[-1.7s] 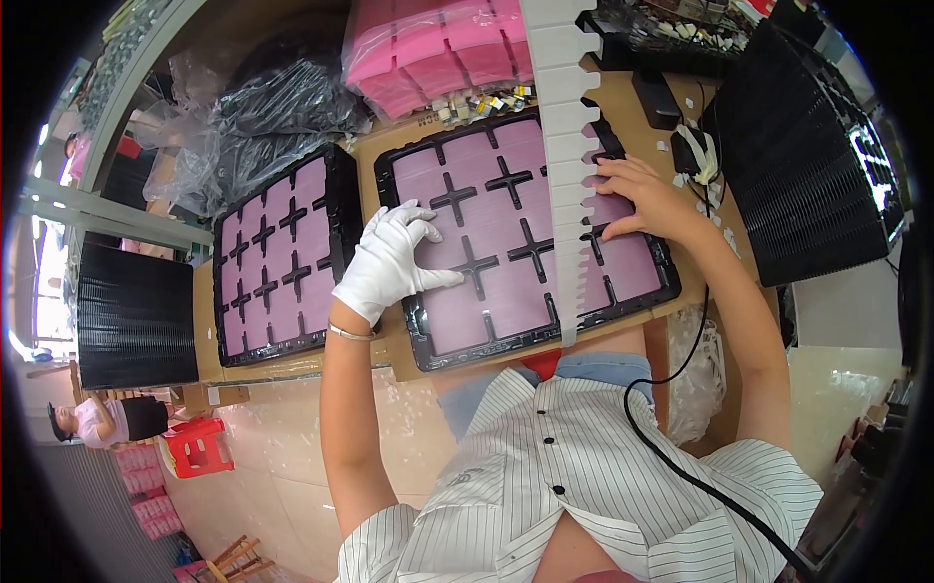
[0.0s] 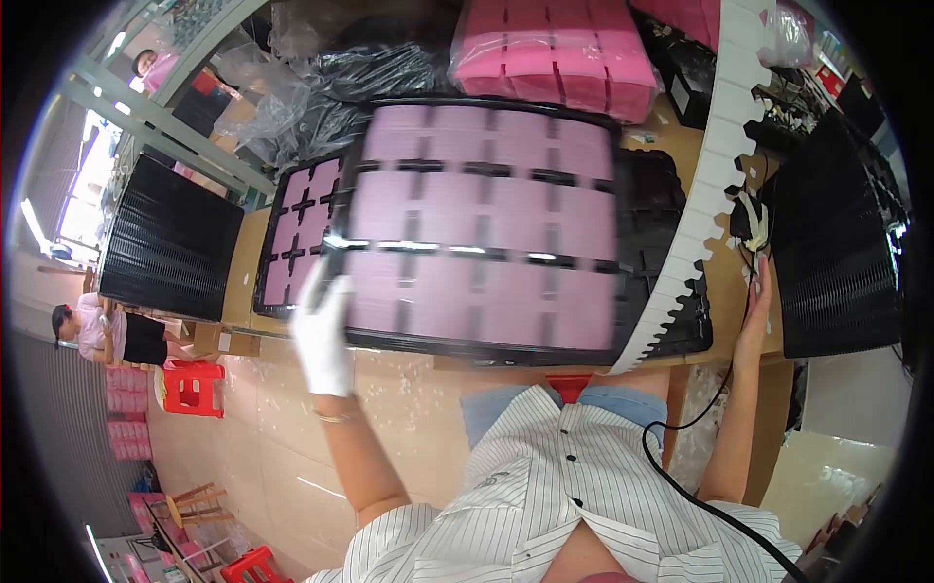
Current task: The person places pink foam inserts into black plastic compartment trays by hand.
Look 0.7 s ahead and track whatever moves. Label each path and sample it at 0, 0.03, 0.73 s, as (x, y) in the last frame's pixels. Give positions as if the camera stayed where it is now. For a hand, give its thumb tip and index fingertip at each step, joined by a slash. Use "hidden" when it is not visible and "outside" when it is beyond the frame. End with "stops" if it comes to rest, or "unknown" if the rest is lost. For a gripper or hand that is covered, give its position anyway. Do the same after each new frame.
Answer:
black compartment tray with pink foam insert: (483, 223) (447, 222) (338, 230)
left hand: (346, 279)/(327, 257) (320, 280)/(305, 261) (424, 255)/(414, 205)
right hand: (768, 292)/(762, 256) (766, 295)/(761, 259) (719, 299)/(722, 246)

